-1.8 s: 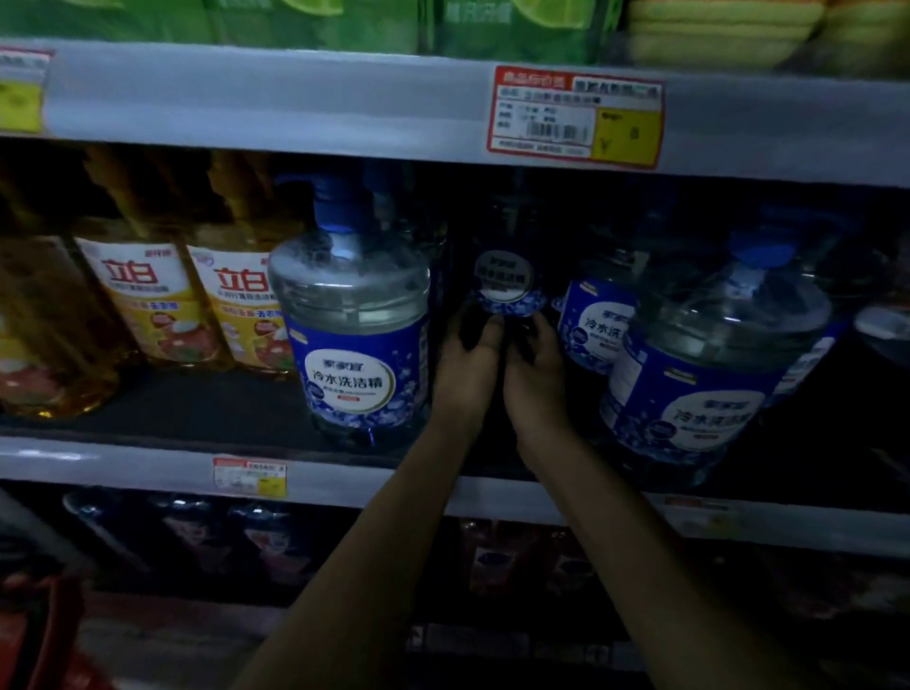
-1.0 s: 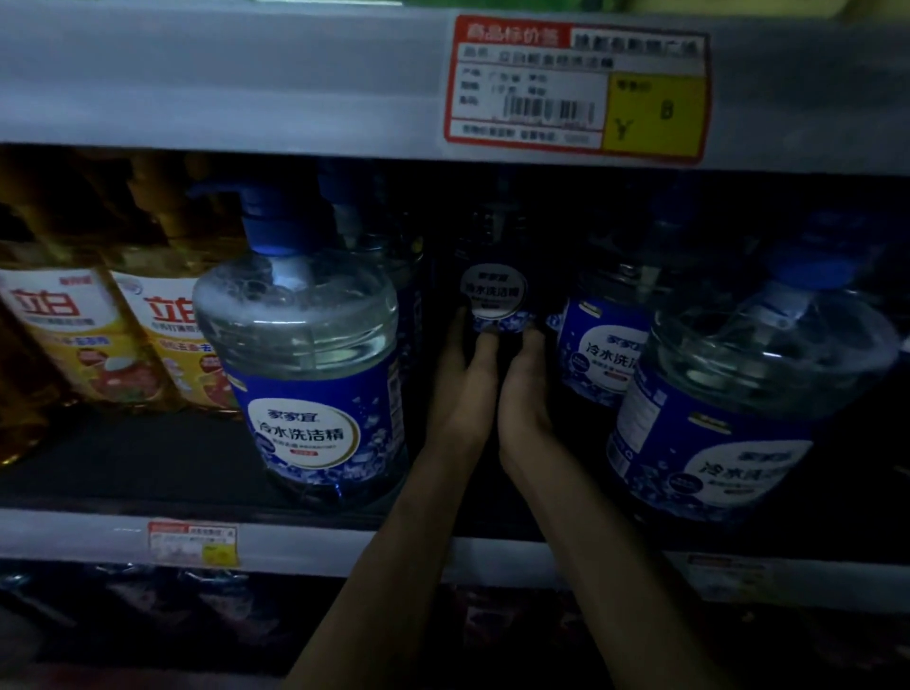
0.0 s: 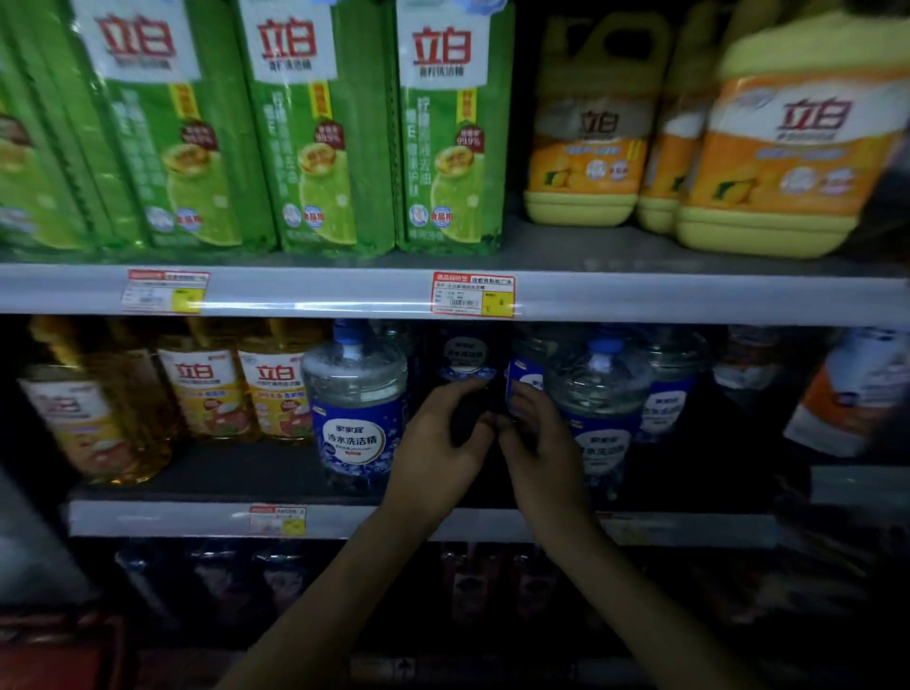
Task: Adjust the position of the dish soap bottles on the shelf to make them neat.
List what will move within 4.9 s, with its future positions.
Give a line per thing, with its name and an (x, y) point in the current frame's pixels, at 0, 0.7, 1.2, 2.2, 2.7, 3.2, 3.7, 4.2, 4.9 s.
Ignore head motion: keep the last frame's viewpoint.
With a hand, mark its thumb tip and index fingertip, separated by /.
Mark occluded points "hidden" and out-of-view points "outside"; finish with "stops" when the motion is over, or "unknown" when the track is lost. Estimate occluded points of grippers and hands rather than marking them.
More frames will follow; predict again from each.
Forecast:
clear dish soap pump bottle with blue label: (594, 418) (594, 418) (591, 417) (484, 408) (483, 408) (471, 387) (463, 375) stops
left hand: (490, 417)/(487, 378) (560, 476)/(533, 395) (597, 443)/(544, 402) (479, 434)/(454, 398) (482, 446)/(452, 437) (461, 425)/(444, 410) (467, 414)/(449, 400) (466, 417)/(449, 400) (478, 451)/(462, 409)
right hand: (501, 418)/(508, 379) (594, 466)/(647, 406) (588, 467)/(619, 408) (481, 445)/(513, 394) (502, 480)/(516, 416) (488, 461)/(493, 415) (484, 449)/(489, 409) (475, 445)/(483, 401) (492, 454)/(509, 410)

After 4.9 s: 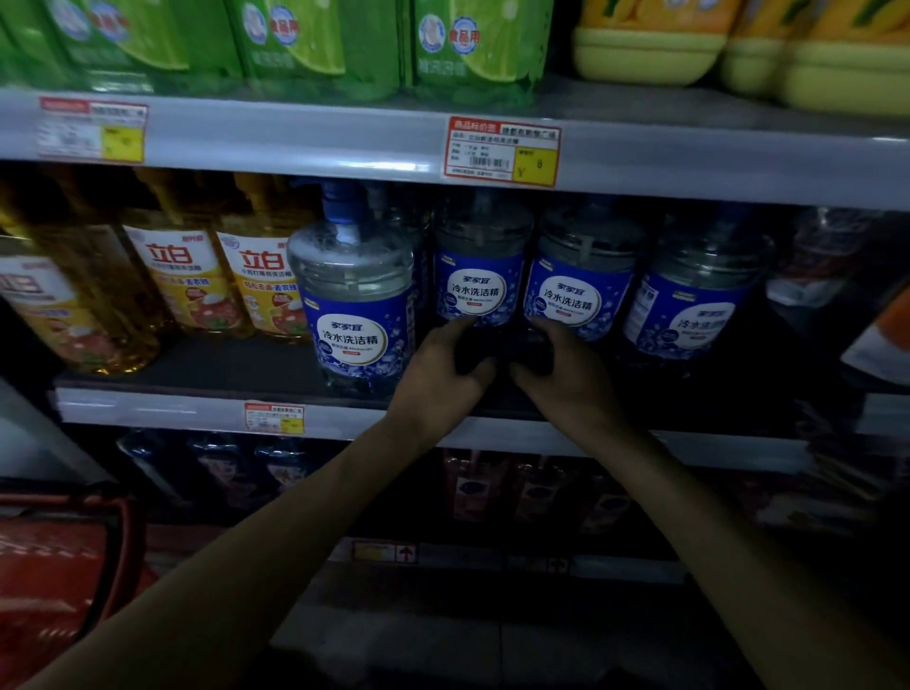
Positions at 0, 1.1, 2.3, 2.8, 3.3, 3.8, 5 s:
clear dish soap pump bottle with blue label: (580, 279) (591, 279) (592, 298) (588, 308) (587, 311) (549, 323) (479, 320)
left hand: (490, 359)/(475, 312) (575, 359)/(549, 283) (590, 336)/(564, 293) (566, 340)/(547, 289) (572, 337)/(551, 287) (539, 339)/(509, 289) (491, 369)/(458, 319)
right hand: (506, 363)/(528, 316) (595, 341)/(602, 315) (591, 355)/(610, 302) (584, 352)/(622, 303) (566, 365)/(631, 296) (534, 372)/(583, 305) (523, 385)/(553, 310)

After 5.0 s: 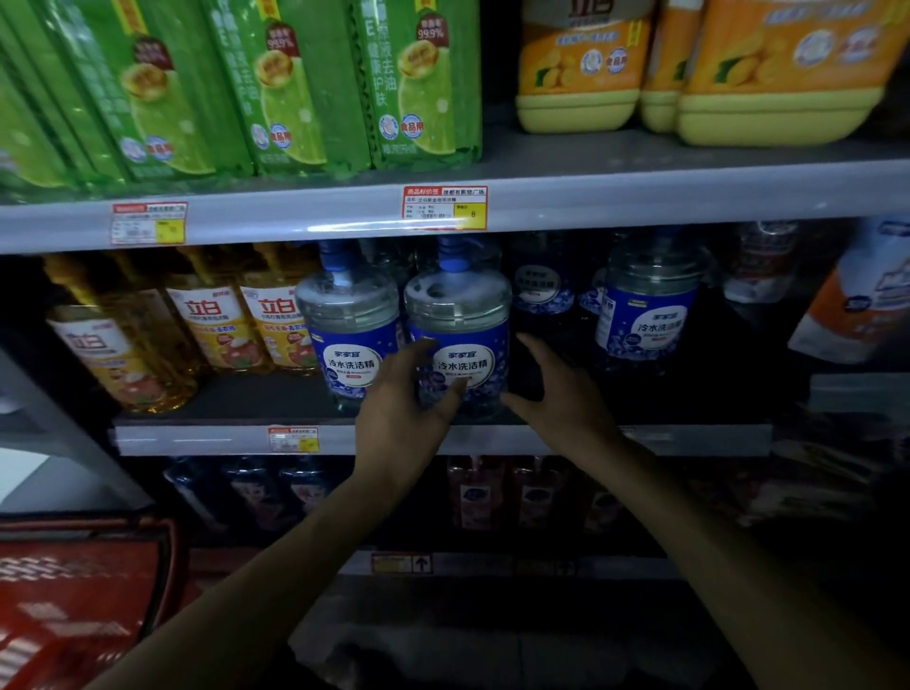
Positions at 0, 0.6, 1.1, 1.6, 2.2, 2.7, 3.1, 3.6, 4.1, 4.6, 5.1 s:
left hand: (463, 377)/(434, 339) (579, 358)/(556, 323) (554, 317)/(538, 303) (549, 308)/(538, 290) (564, 312)/(542, 306) (576, 314)/(547, 303) (567, 333)/(542, 298) (578, 355)/(554, 313) (572, 351)/(555, 317) (592, 373)/(569, 312) (556, 404)/(547, 349)
right hand: (498, 391)/(519, 326) (578, 372)/(579, 344) (556, 332)/(560, 310) (562, 317)/(554, 305) (562, 306)/(560, 297) (566, 303)/(557, 302) (569, 304)/(557, 300) (572, 308)/(566, 304) (556, 313)/(563, 295) (554, 315)/(563, 283) (574, 348)/(597, 293)

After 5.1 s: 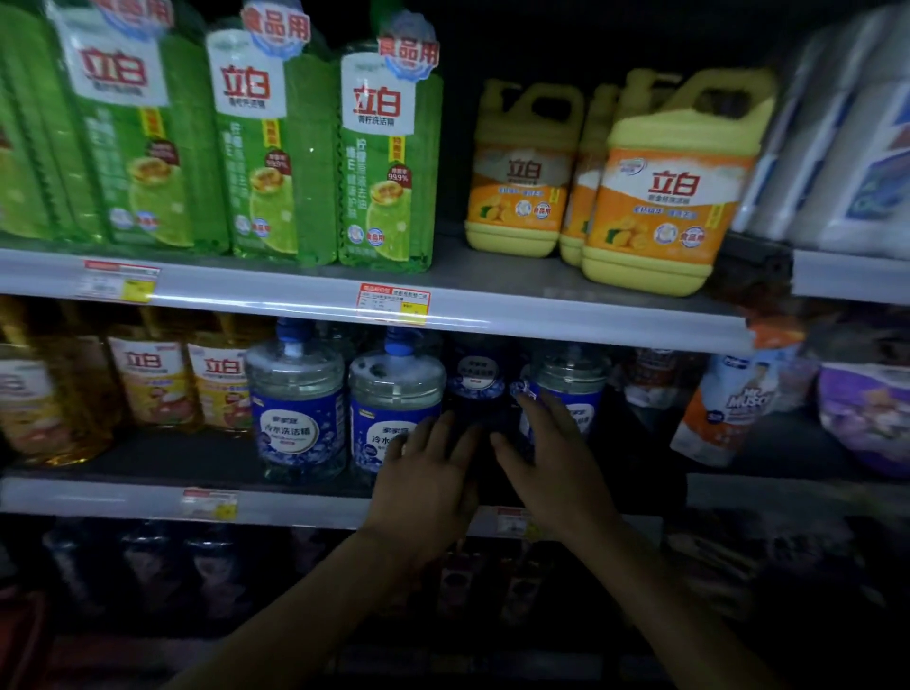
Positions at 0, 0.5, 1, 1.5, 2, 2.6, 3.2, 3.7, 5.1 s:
clear dish soap pump bottle with blue label: (397, 413) (397, 413) (398, 410) (402, 407) (488, 425) (490, 415) (482, 397) (477, 384) (487, 386)
left hand: (474, 482)/(471, 431) (402, 481)/(399, 423) (393, 432)/(369, 398) (410, 432)/(376, 397) (495, 455)/(453, 402) (467, 444)/(452, 417) (467, 438)/(463, 417) (468, 426)/(464, 409) (558, 447)/(529, 392)
right hand: (492, 432)/(515, 386) (431, 465)/(467, 415) (384, 457)/(422, 421) (383, 457)/(429, 420) (476, 467)/(509, 428) (483, 457)/(515, 426) (480, 460)/(488, 432) (473, 454)/(477, 414) (553, 438)/(578, 403)

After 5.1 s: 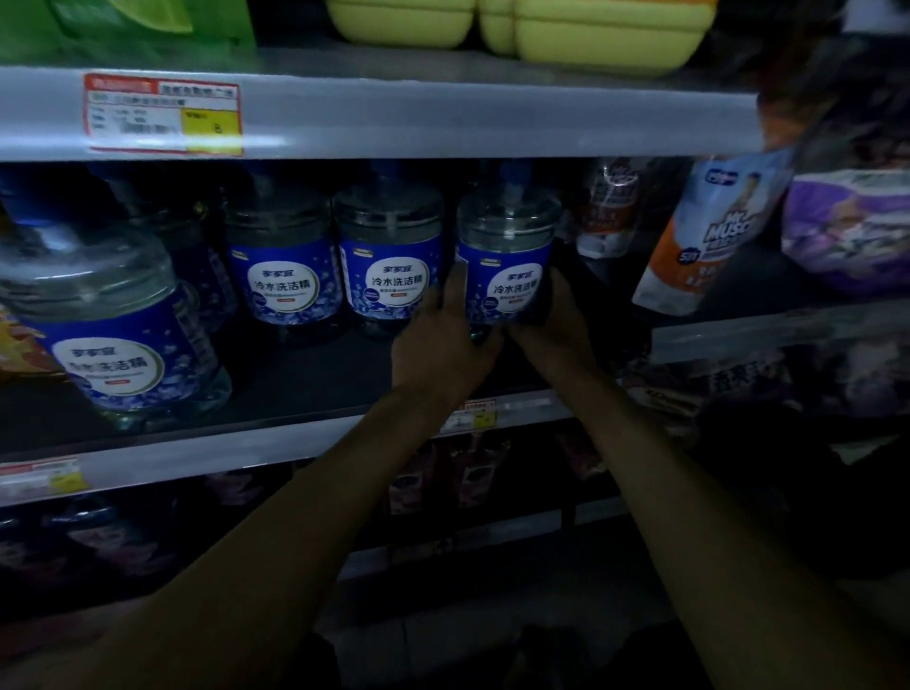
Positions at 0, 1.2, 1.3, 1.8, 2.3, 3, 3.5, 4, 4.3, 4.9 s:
clear dish soap pump bottle with blue label: (505, 263) (473, 302) (451, 305) (341, 313) (326, 314) stops
left hand: (502, 325)/(458, 260) (471, 311)/(436, 274) (448, 311)/(416, 277) (329, 317)/(279, 304) (345, 378)/(313, 349) (508, 336)/(498, 307) (476, 311)/(466, 267) (493, 295)/(461, 256) (498, 296)/(446, 257) (501, 303)/(448, 250)
right hand: (495, 313)/(523, 265) (464, 362)/(503, 289) (445, 368)/(484, 293) (343, 368)/(389, 292) (368, 390)/(398, 322) (528, 333)/(527, 330) (486, 305)/(488, 276) (498, 294)/(501, 264) (494, 287)/(509, 247) (513, 300)/(515, 251)

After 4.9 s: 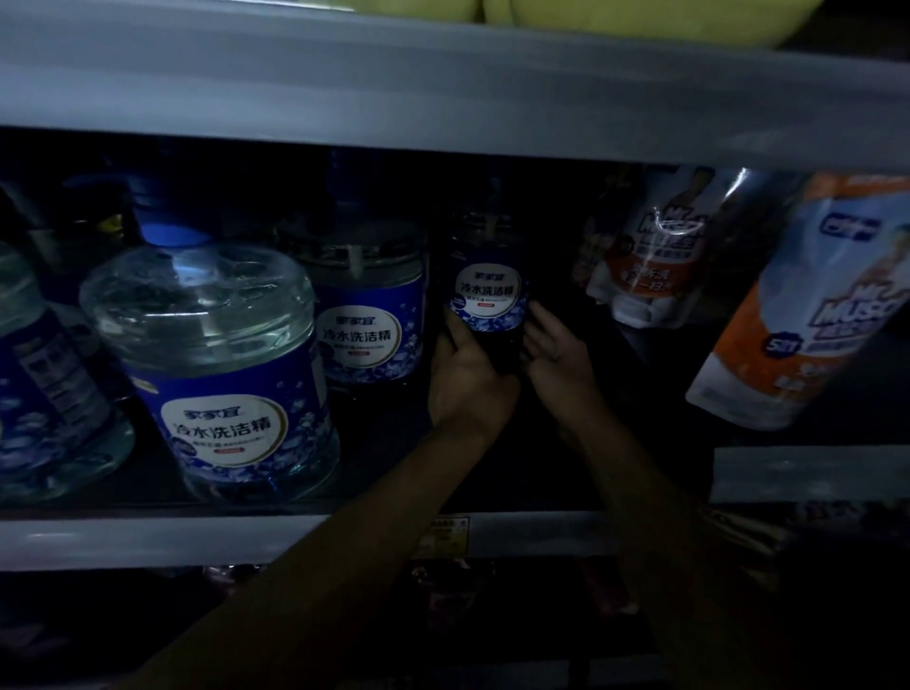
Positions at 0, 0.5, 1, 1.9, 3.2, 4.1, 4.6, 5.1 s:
clear dish soap pump bottle with blue label: (220, 376) (220, 376) (220, 376) (232, 373) (371, 386) (509, 376) (499, 330) (494, 316)
left hand: (507, 373)/(447, 300) (499, 395)/(481, 335) (455, 490)/(439, 402) (169, 503)/(78, 345) (320, 447)/(289, 353) (474, 456)/(460, 416) (476, 406)/(471, 368) (471, 394)/(473, 352)
right hand: (524, 370)/(533, 308) (525, 394)/(527, 322) (515, 435)/(558, 330) (217, 494)/(300, 359) (327, 468)/(405, 395) (520, 482)/(540, 421) (490, 458)/(506, 369) (473, 431)/(499, 343)

